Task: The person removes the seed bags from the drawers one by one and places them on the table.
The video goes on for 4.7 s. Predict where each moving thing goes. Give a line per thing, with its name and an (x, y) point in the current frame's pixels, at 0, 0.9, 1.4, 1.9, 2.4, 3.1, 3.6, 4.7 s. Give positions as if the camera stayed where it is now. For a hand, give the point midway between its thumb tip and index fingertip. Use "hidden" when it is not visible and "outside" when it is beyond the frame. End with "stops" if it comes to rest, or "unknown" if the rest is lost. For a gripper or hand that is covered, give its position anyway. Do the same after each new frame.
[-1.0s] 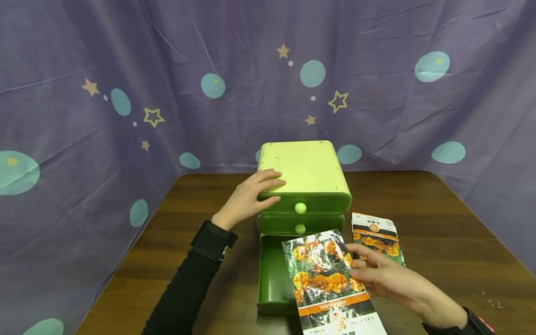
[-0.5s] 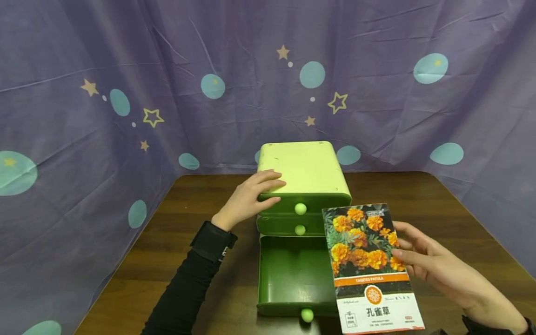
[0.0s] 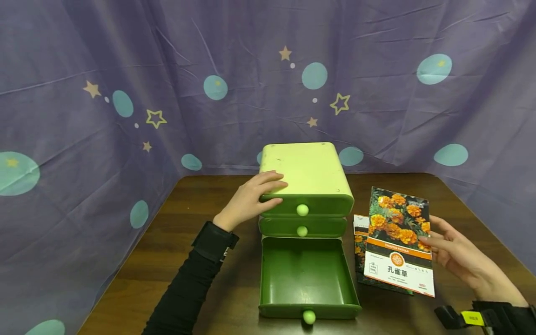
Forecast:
marigold seed packet: (399, 240) (388, 249) stops
right hand: (427, 226) (412, 241) (407, 224) (379, 225) (320, 324) outside outside unknown

